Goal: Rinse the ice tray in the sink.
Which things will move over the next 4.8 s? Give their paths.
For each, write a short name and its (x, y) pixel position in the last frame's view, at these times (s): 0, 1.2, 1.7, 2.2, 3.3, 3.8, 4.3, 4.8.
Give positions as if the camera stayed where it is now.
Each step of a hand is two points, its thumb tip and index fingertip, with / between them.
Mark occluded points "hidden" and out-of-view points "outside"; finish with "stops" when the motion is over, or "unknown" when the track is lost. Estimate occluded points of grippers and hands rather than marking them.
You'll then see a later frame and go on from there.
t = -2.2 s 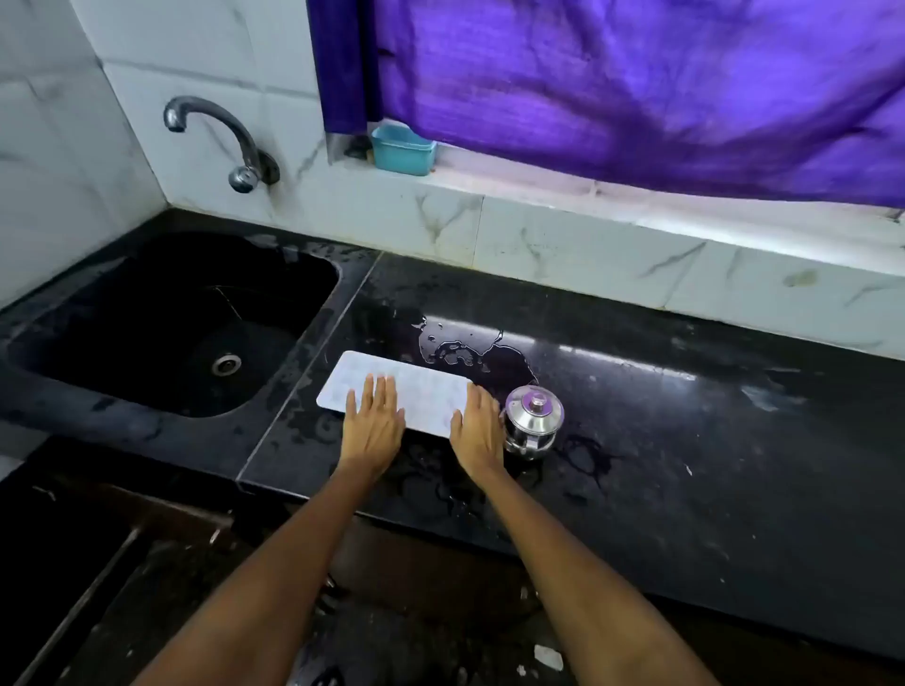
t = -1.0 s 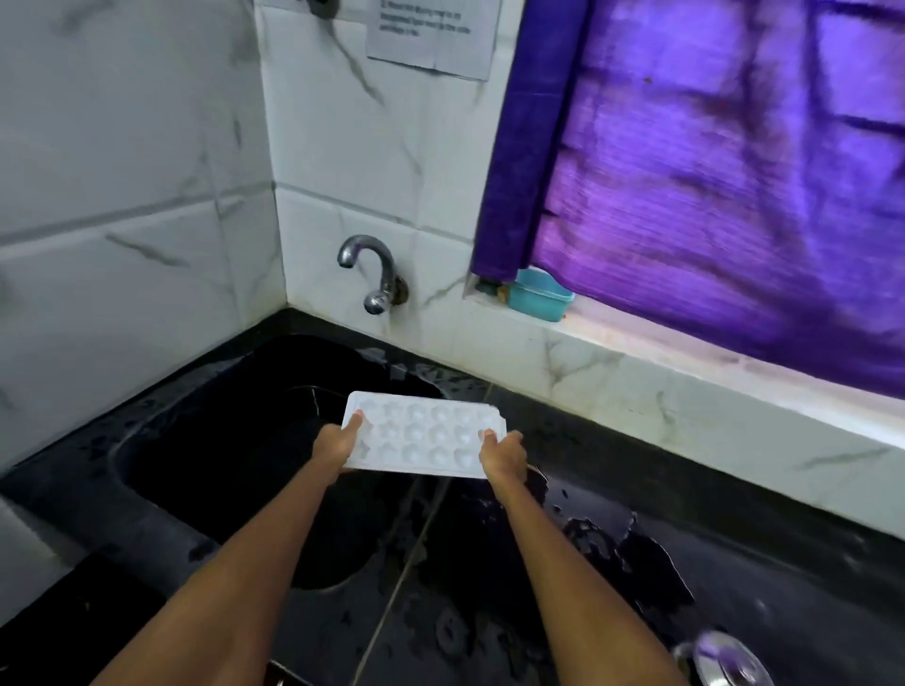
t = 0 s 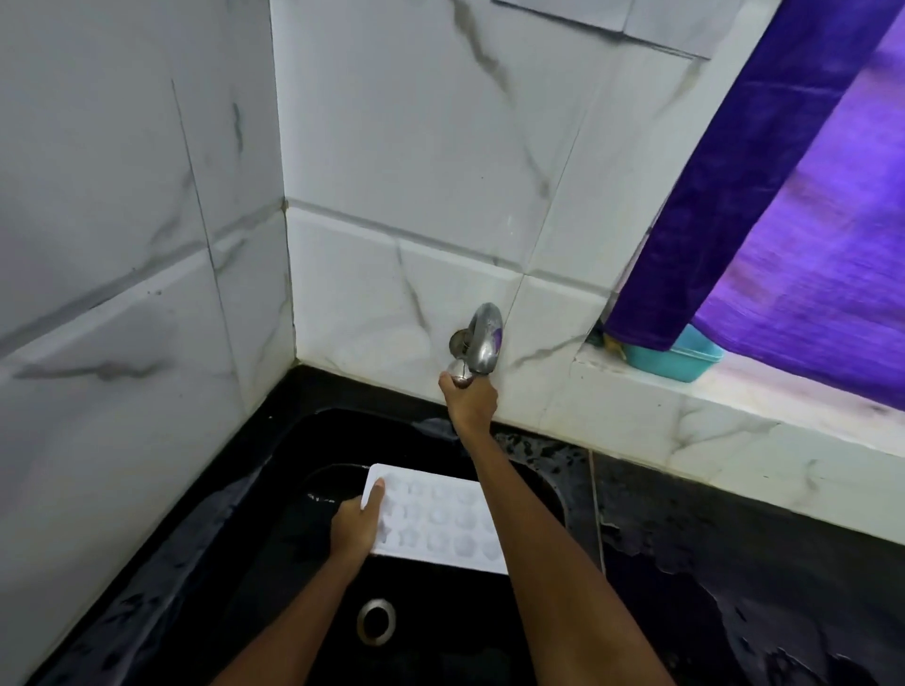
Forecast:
white plastic ice tray: (441, 519) (523, 490) (505, 502) (473, 491) (455, 489) (438, 494) (437, 495) (424, 495)
left hand: (380, 482)/(382, 519) (416, 440)/(429, 470) (425, 438)/(424, 482) (399, 453)/(398, 488) (372, 454)/(371, 489) (355, 459)/(352, 495) (354, 461)/(354, 501) (338, 466)/(337, 505)
right hand: (442, 375)/(457, 384) (433, 459)/(440, 434) (433, 460)/(434, 430) (429, 472)/(437, 460) (430, 484)/(441, 456) (407, 487)/(421, 464) (426, 492)/(445, 462) (426, 479)/(437, 469)

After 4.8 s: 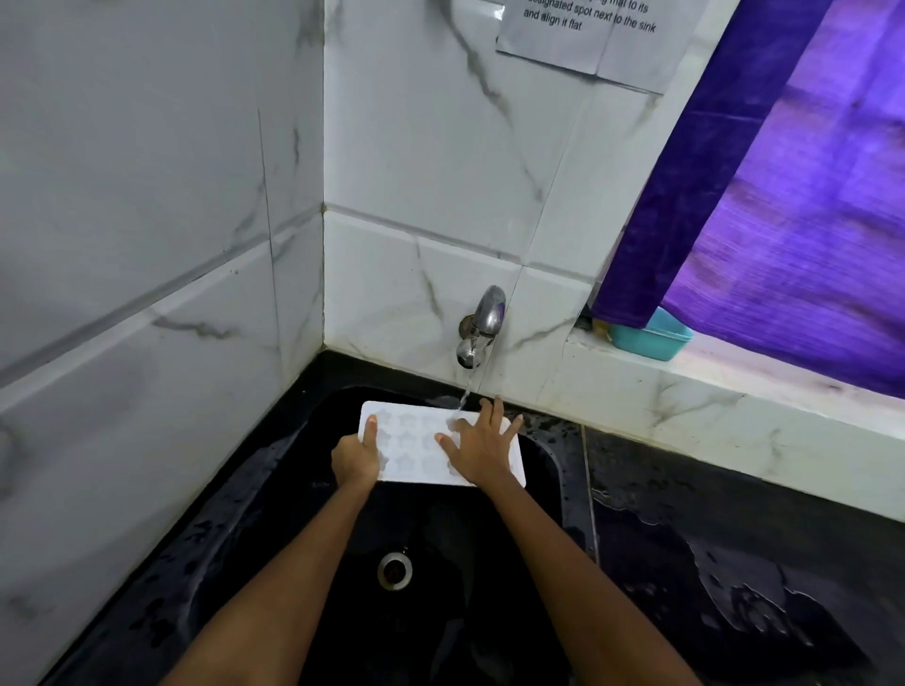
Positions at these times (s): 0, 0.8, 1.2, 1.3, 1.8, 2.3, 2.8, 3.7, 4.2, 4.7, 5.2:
white plastic ice tray: (440, 446) (413, 442) (421, 438) (413, 442) (409, 452) (398, 455) (418, 495) (404, 502) (443, 508) (437, 500) (438, 482)
left hand: (370, 418)/(367, 454) (348, 417)/(350, 457) (350, 416)/(356, 460) (346, 416)/(351, 458) (342, 425)/(346, 469) (325, 429)/(326, 473) (359, 489)/(357, 483) (396, 483)/(396, 481) (418, 462)/(421, 492) (412, 453)/(414, 483) (412, 442)/(415, 478)
right hand: (442, 432)/(450, 427) (448, 427)/(458, 421) (435, 426)/(455, 415) (436, 430)/(452, 421) (429, 441)/(445, 429) (444, 442)/(457, 434) (490, 504)/(498, 496) (441, 420)/(432, 431) (463, 459)/(458, 430) (461, 447)/(454, 410) (454, 449)/(447, 408)

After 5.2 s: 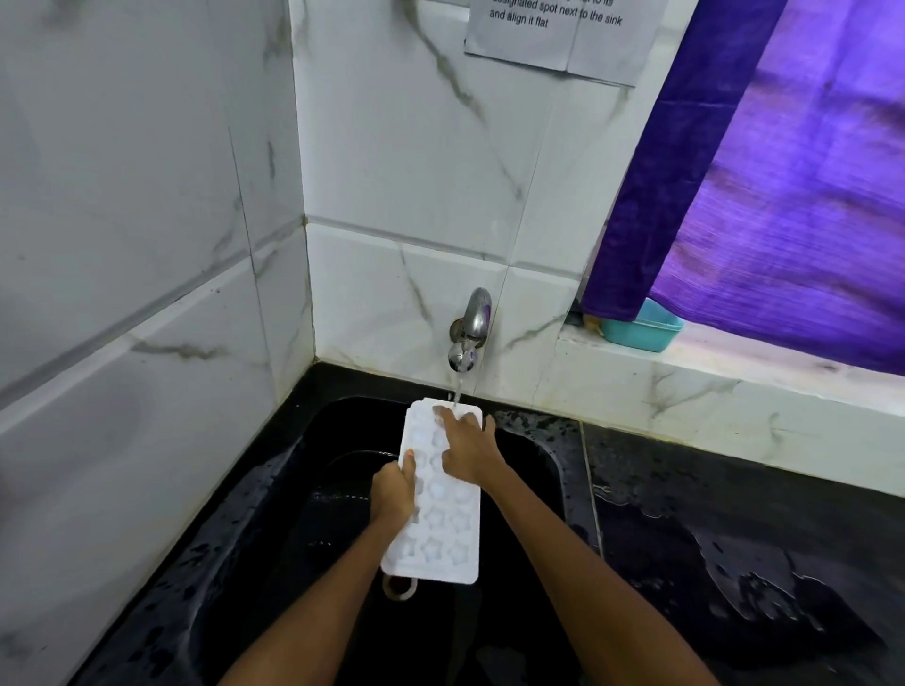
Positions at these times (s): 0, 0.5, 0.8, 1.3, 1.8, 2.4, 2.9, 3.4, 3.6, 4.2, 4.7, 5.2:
white plastic ice tray: (437, 489) (447, 471) (446, 468) (444, 454) (449, 452) (438, 451) (439, 443) (441, 443) (434, 433) (430, 416) (421, 410) (408, 410)
left hand: (408, 451)/(413, 487) (416, 432)/(418, 468) (416, 432)/(420, 470) (408, 422)/(412, 455) (418, 420)/(415, 449) (406, 419)/(404, 451) (408, 413)/(411, 444) (409, 414)/(412, 444) (403, 404)/(407, 434) (395, 403)/(402, 427) (390, 400)/(400, 424) (374, 402)/(385, 421)
right hand: (450, 455)/(442, 414) (457, 440)/(450, 420) (459, 443)/(449, 415) (467, 443)/(446, 425) (466, 457)/(452, 428) (459, 460)/(444, 426) (450, 466)/(445, 439) (454, 468)/(449, 441) (455, 478)/(439, 434) (453, 458)/(447, 436) (451, 452)/(444, 429) (461, 457)/(443, 435)

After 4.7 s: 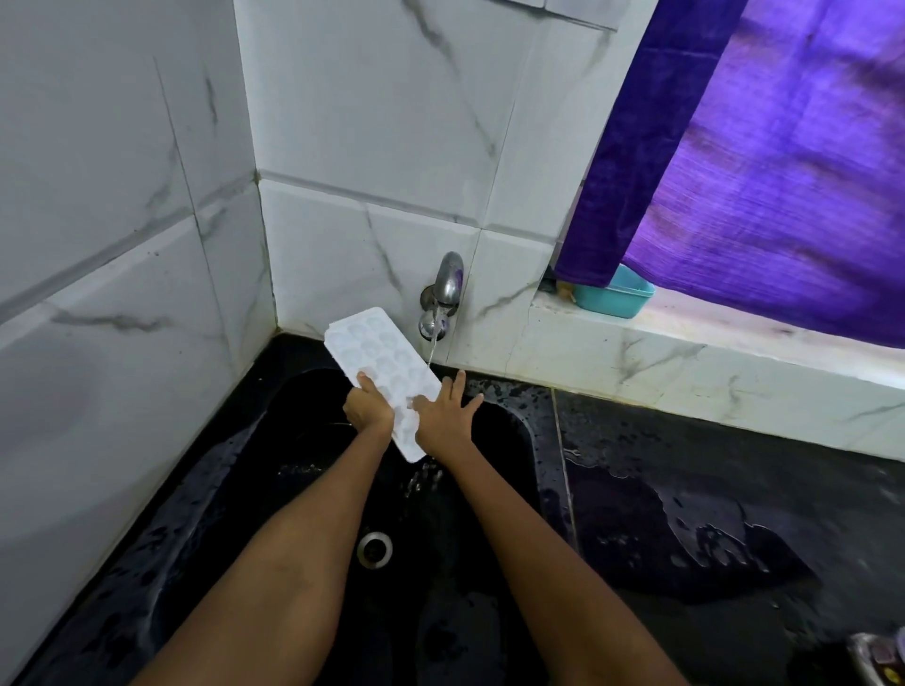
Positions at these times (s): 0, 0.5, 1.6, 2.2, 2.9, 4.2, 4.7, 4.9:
white plastic ice tray: (390, 380) (377, 381) (363, 385) (366, 390) (376, 410) (378, 389) (385, 402) (383, 415)
left hand: (357, 371)/(368, 395) (340, 373)/(353, 393) (322, 375)/(341, 398) (327, 376)/(338, 401) (340, 394)/(350, 420) (339, 369)/(347, 397) (348, 376)/(357, 409) (346, 387)/(353, 419)
right hand: (423, 422)/(414, 399) (432, 427)/(414, 406) (409, 420)/(424, 435) (409, 427)/(408, 433) (419, 419)/(416, 407) (403, 411)/(417, 406) (398, 406)/(407, 396) (396, 420)/(404, 416)

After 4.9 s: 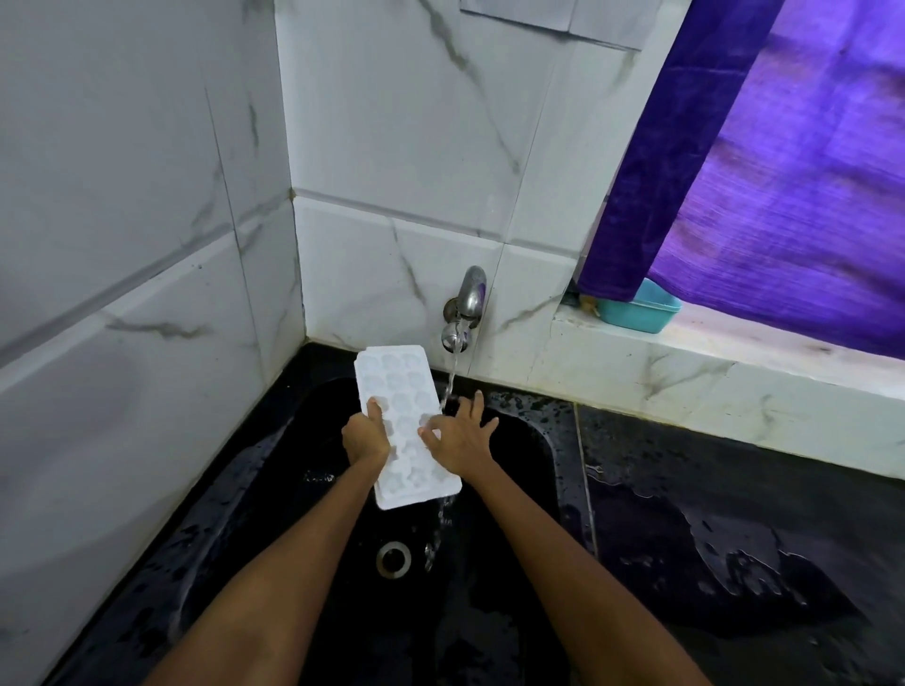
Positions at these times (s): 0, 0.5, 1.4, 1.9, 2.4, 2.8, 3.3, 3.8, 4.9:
white plastic ice tray: (406, 426) (412, 427) (420, 440) (415, 438) (419, 441) (417, 449) (416, 467) (418, 469) (424, 495)
left hand: (371, 397)/(377, 429) (377, 398)/(381, 430) (384, 411)/(386, 444) (381, 410)/(381, 443) (384, 412)/(381, 444) (386, 415)/(384, 449) (388, 428)/(388, 460) (389, 431)/(389, 462) (411, 455)/(416, 472)
right hand: (418, 430)/(426, 428) (419, 437)/(437, 423) (411, 438)/(435, 415) (407, 437)/(428, 414) (416, 431)/(436, 418) (418, 432)/(438, 404) (423, 437)/(445, 420) (425, 414)/(445, 419) (451, 432)/(466, 444)

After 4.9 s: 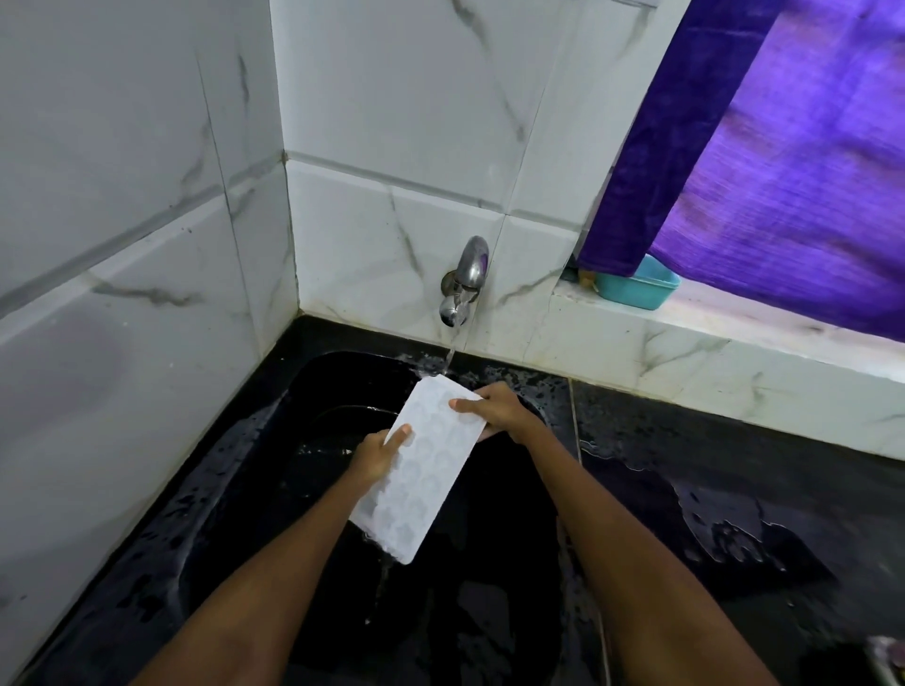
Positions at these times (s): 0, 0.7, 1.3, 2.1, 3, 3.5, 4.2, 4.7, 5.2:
white plastic ice tray: (420, 467) (467, 420) (437, 432) (446, 427) (420, 430) (478, 416) (406, 411) (388, 424) (458, 405)
left hand: (408, 427)/(412, 444) (412, 423)/(418, 443) (365, 400)/(372, 433) (387, 435)/(401, 429) (358, 416)/(379, 426) (403, 402)/(424, 413) (328, 390)/(348, 406) (308, 415)/(321, 437) (363, 420)/(406, 431)
right hand: (449, 404)/(462, 417) (514, 375)/(518, 391) (406, 411)/(425, 378) (508, 413)/(502, 410) (439, 374)/(433, 387) (424, 399)/(410, 380) (370, 399)/(376, 370) (420, 369)/(437, 379) (478, 365)/(487, 353)

